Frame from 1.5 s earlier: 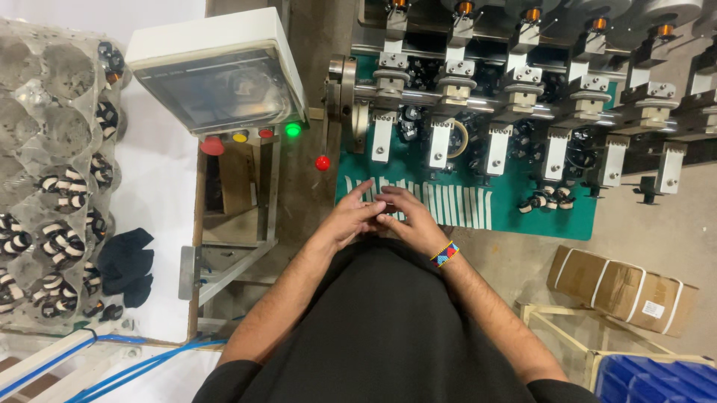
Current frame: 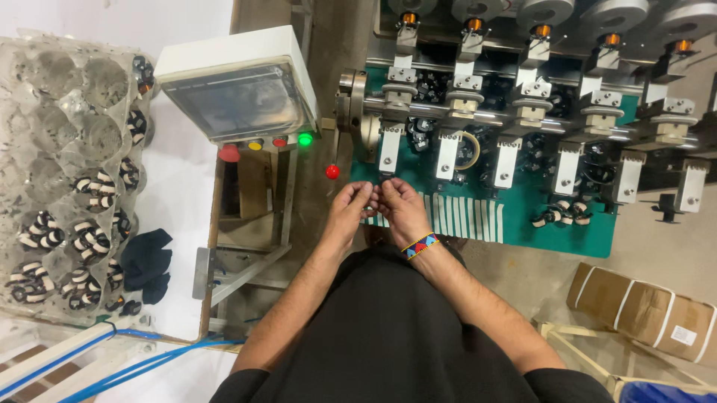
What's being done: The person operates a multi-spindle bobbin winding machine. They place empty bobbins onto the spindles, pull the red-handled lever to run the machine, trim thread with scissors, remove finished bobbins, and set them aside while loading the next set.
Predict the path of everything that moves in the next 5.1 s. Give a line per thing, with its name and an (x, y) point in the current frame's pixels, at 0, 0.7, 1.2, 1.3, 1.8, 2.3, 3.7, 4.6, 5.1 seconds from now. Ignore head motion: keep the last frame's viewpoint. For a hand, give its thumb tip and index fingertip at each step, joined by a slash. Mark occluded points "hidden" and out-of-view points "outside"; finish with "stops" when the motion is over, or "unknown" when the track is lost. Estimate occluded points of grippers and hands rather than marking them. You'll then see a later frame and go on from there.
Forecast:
black empty bobbin: (376, 193) (374, 180) (361, 176) (357, 178) hidden hidden hidden hidden hidden
bunch of taped bobbins: (562, 214) (562, 214) (566, 212) (564, 212) (561, 204) (547, 202) hidden hidden hidden
left hand: (366, 186)/(371, 188) (369, 171)/(380, 179) (369, 183)/(376, 184) (377, 200)/(381, 199) (390, 293)/(380, 299) (398, 312)/(394, 312) (400, 308)/(395, 310) (407, 302)/(401, 303) (401, 306)/(393, 312)
right hand: (389, 184)/(386, 183) (461, 220)/(475, 210) (531, 209)/(562, 196) (522, 214)/(551, 197) (521, 233)/(536, 198) (518, 224)/(523, 198) (521, 207)/(517, 191) (515, 217)/(517, 206) (491, 206)/(489, 190)

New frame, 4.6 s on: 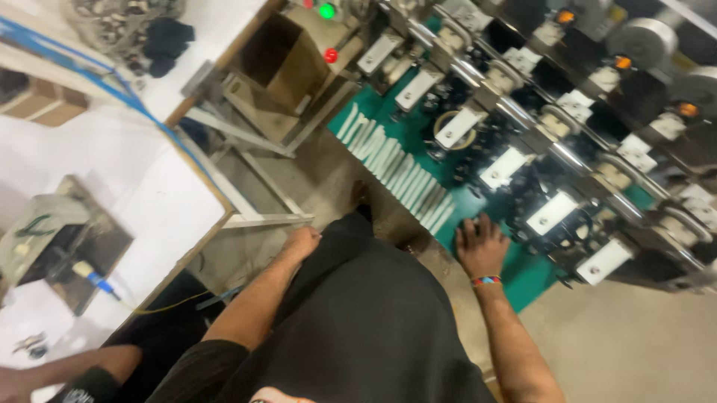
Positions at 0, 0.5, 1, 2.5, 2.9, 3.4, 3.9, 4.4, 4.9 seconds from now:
dark cloth: (166, 45) (166, 45) (166, 45) (178, 38) (333, 153) (430, 185) (520, 207) (495, 263) (481, 234)
left hand: (326, 234)/(323, 234) (318, 232)/(310, 233) (287, 242)/(288, 240) (187, 53)/(182, 44) (308, 153)/(314, 141) (444, 182)/(458, 167) (492, 212)/(506, 190) (431, 285)/(470, 273) (495, 239)/(517, 212)
right hand: (459, 230)/(468, 220) (451, 210)/(459, 196) (400, 194)/(401, 178) (349, 219)/(361, 210) (339, 162)/(353, 138) (427, 218)/(434, 201) (528, 270)/(578, 251) (541, 263)/(530, 249) (508, 242)/(474, 198)

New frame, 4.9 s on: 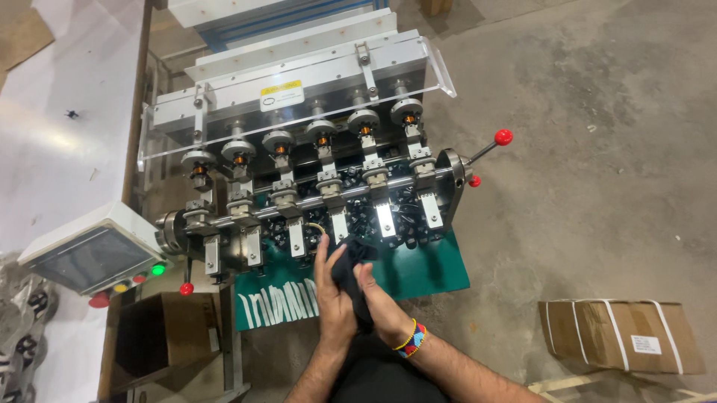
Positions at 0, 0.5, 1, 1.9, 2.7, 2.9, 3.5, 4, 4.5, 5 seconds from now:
dark cloth: (353, 278) (361, 282) (397, 288) (401, 299) (418, 266) (428, 281) (302, 325) outside outside outside
masking tape roll: (313, 238) (313, 238) (313, 238) (313, 238) (313, 238) (313, 238) (313, 238) (313, 238) (314, 238) (333, 299)
left hand: (358, 272)/(349, 248) (346, 258)/(347, 275) (385, 282)/(376, 261) (385, 302)/(405, 306) (330, 351)/(337, 346) (336, 340)/(343, 336) (284, 325)/(280, 307) outside (293, 339)/(296, 333) (319, 315)/(313, 289)
right hand: (371, 264)/(336, 265) (370, 299)/(347, 302) (384, 278)/(371, 272) (414, 302)/(409, 283) (371, 293)/(371, 268) (413, 307)/(393, 292) (354, 313)/(353, 304) (372, 329)/(373, 314) (313, 246)/(313, 241) (335, 315)/(339, 305)

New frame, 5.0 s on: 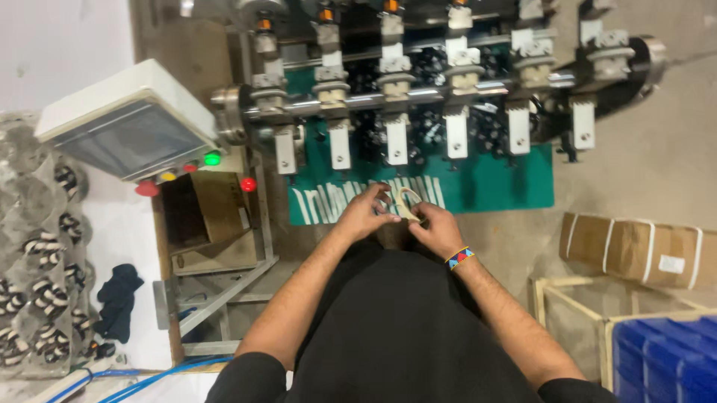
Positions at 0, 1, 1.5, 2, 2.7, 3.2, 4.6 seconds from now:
masking tape roll: (406, 204) (483, 236) (464, 246) (465, 234) (458, 229) (448, 246) (445, 248)
left hand: (397, 221)/(387, 191) (492, 184)/(485, 180) (478, 245)/(463, 229) (476, 185)/(472, 184) (474, 183)/(476, 178) (458, 246)/(442, 239) (450, 242)/(439, 231)
right hand: (411, 222)/(415, 211) (491, 221)/(479, 233) (465, 250)/(465, 248) (473, 219)/(462, 228) (474, 221)/(460, 232) (448, 248)/(449, 240) (447, 245)/(450, 239)

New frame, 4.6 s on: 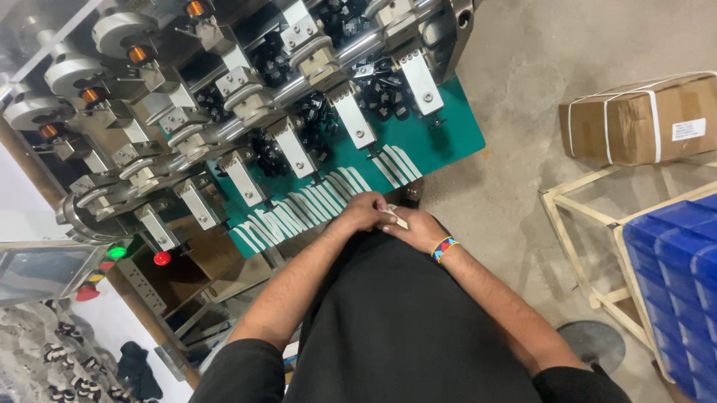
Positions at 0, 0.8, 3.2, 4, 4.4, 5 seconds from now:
masking tape roll: (397, 218) (391, 219) (270, 129) stops
metal shaft with six spindle arms: (286, 94) (286, 94) (274, 101) (231, 116) stops
left hand: (393, 215)/(382, 205) (385, 216)/(372, 209) (120, 251)/(139, 219) (314, 253)/(318, 262) (313, 258)/(320, 261) (313, 237)/(322, 241)
right hand: (383, 224)/(389, 213) (372, 229)/(376, 212) outside (421, 95)/(426, 86) (370, 42)/(375, 19) (399, 149)/(405, 132)

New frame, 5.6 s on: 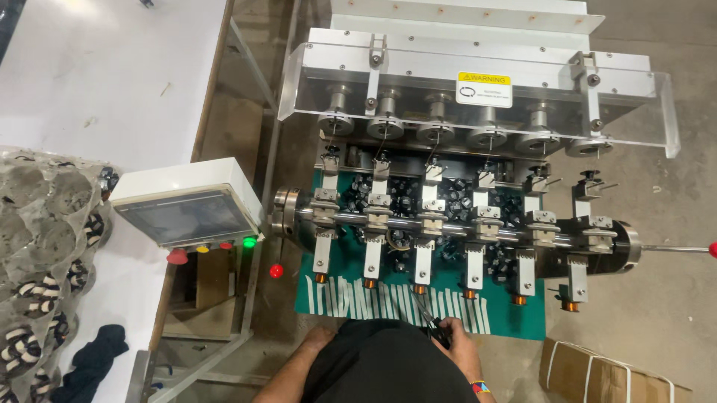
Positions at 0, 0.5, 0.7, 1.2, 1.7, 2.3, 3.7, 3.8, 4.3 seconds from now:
black-handled scissors: (432, 322) (418, 315) (419, 318) (430, 318) (460, 311) (548, 338) (652, 227) (651, 227) outside
left hand: (348, 328)/(348, 329) (339, 323)/(332, 325) (340, 324)/(334, 327) (345, 332)/(342, 339) (365, 344)/(370, 349) (394, 345)/(387, 352) (590, 205)/(571, 207) (587, 197)/(574, 200) (622, 207)/(616, 204)
right hand: (434, 337)/(445, 323) (421, 330)/(429, 313) (421, 332)/(429, 314) (430, 333)/(437, 316) (462, 324)/(466, 308) (554, 350)/(546, 327) (663, 243)/(646, 209) (663, 237)/(651, 209) outside

